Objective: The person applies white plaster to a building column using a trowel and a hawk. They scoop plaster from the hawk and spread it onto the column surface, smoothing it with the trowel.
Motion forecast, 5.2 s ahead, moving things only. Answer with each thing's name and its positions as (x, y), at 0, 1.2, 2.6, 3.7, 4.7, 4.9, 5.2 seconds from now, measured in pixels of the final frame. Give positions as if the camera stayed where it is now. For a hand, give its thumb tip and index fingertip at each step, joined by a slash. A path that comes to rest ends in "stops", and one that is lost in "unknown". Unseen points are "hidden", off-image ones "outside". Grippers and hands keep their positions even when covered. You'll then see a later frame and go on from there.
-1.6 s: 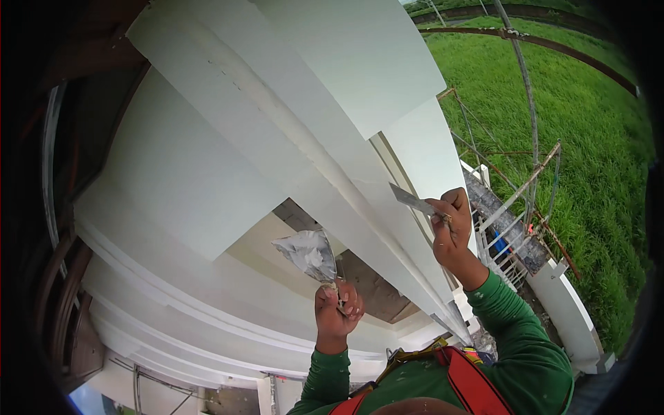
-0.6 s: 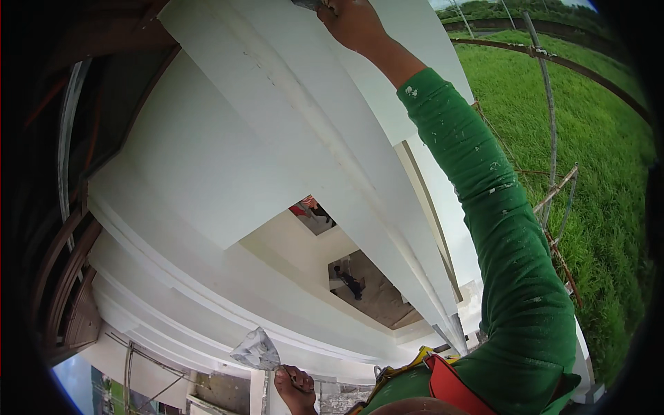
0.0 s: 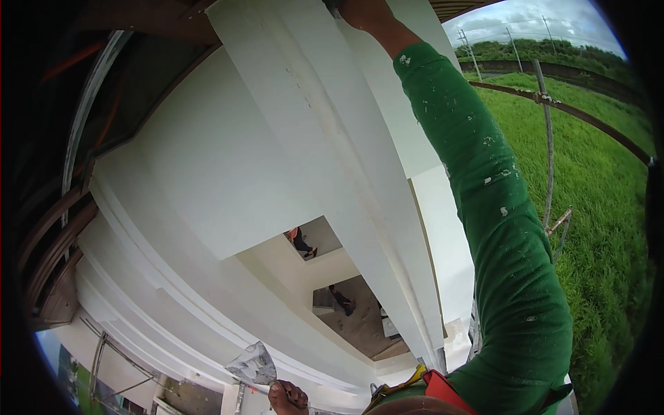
wide triangular putty knife: (257, 367) (351, 331) (397, 351) (383, 354) (383, 346) (387, 349) (387, 351)
rectangular steel scraper with wooden grip: (332, 5) (461, 127) (534, 130) (480, 124) (278, 9) (284, 33) (300, 49)
left hand: (271, 380)/(285, 391) (345, 354)/(353, 368) (391, 373)/(390, 384) (378, 375)/(378, 388) stops
right hand: outside (470, 154)/(476, 139) (541, 152)/(550, 138) (499, 144)/(492, 132) (302, 3)/outside (316, 32)/(289, 22) (331, 56)/(302, 42)

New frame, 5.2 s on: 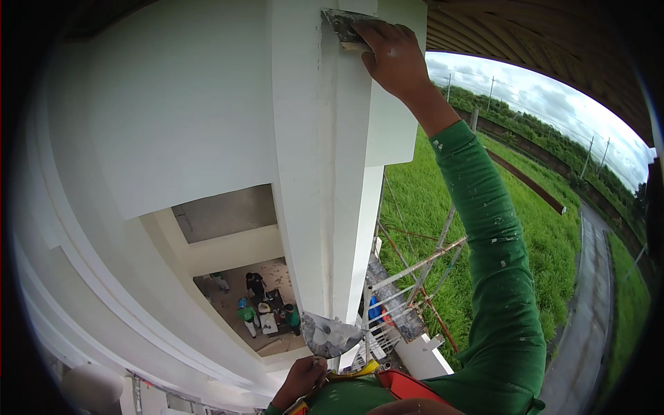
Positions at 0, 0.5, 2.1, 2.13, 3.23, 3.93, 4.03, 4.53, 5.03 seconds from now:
wide triangular putty knife: (328, 339) (330, 340) (307, 345) (310, 342) (298, 334) (307, 333) (308, 334) (311, 334) (313, 334)
rectangular steel scraper with wooden grip: (349, 28) (352, 99) (348, 302) (347, 312) (443, 113) outside outside outside outside
left hand: (324, 360)/(322, 374) (324, 361)/(325, 373) (311, 369)/(318, 379) (315, 366)/(322, 378) (305, 345)/(300, 344) (312, 349)/(305, 348) (313, 350)/(306, 349) (317, 350)/(306, 350) (320, 350)/(310, 348)
right hand: (369, 49)/(357, 24) (377, 113)/(367, 96) (347, 320)/(354, 315) (344, 330)/(347, 325) (452, 128)/(448, 114) outside outside outside outside

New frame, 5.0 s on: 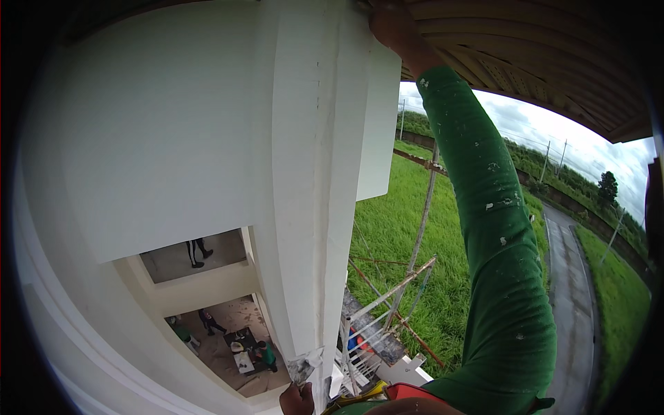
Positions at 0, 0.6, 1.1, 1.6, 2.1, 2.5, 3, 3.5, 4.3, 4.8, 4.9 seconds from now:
wide triangular putty knife: (301, 370) (304, 368) (304, 366) (301, 369) (306, 366) (313, 330) (304, 357) (304, 369) stops
rectangular steel scraper with wooden grip: (362, 5) (362, 6) (384, 17) (372, 8) (353, 77) (373, 268) (344, 350) (423, 113) outside stops
left hand: (311, 386)/(299, 386) (312, 384)/(303, 382) (312, 384)/(303, 384) (310, 386)/(303, 389) (312, 383)/(305, 389) (319, 362)/(329, 376) (285, 370)/(283, 362) (301, 381)/(295, 379) (307, 390)/(299, 388) (306, 392)/(299, 382) (306, 391)/(299, 381)
right hand: (370, 1)/outside (373, 2)/outside (400, 20)/(389, 4) (383, 9)/outside (374, 99)/(358, 73) (373, 286)/(377, 273) (368, 337)/(350, 336) (433, 132)/(427, 121) (379, 8)/outside stops

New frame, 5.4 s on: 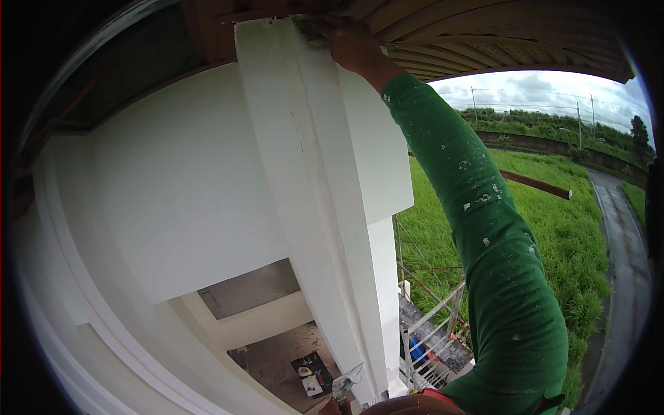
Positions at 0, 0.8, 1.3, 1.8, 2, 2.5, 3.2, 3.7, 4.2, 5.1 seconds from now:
wide triangular putty knife: (344, 384) (348, 386) (346, 387) (336, 393) (333, 386) (338, 324) (237, 376) (220, 406) (231, 396) (255, 392)
rectangular steel scraper with wooden grip: (311, 29) (311, 32) (326, 57) (313, 54) (321, 90) (392, 270) hidden hidden hidden (328, 70)
left hand: (345, 400)/(339, 389) (346, 400)/(340, 391) (346, 405)/(340, 395) (345, 406)/(337, 411) (342, 401)/(335, 407) (341, 349)/(356, 360) (260, 404)/(276, 406) outside outside outside
right hand: (336, 39)/(315, 20) (334, 37)/(318, 27) (351, 66)/(331, 52) (336, 48)/(317, 36) (343, 97)/(326, 84) (401, 284)/(395, 278) (356, 51)/(356, 48) (349, 41)/(346, 41) (349, 41)/(348, 46) (338, 69)/(337, 65)

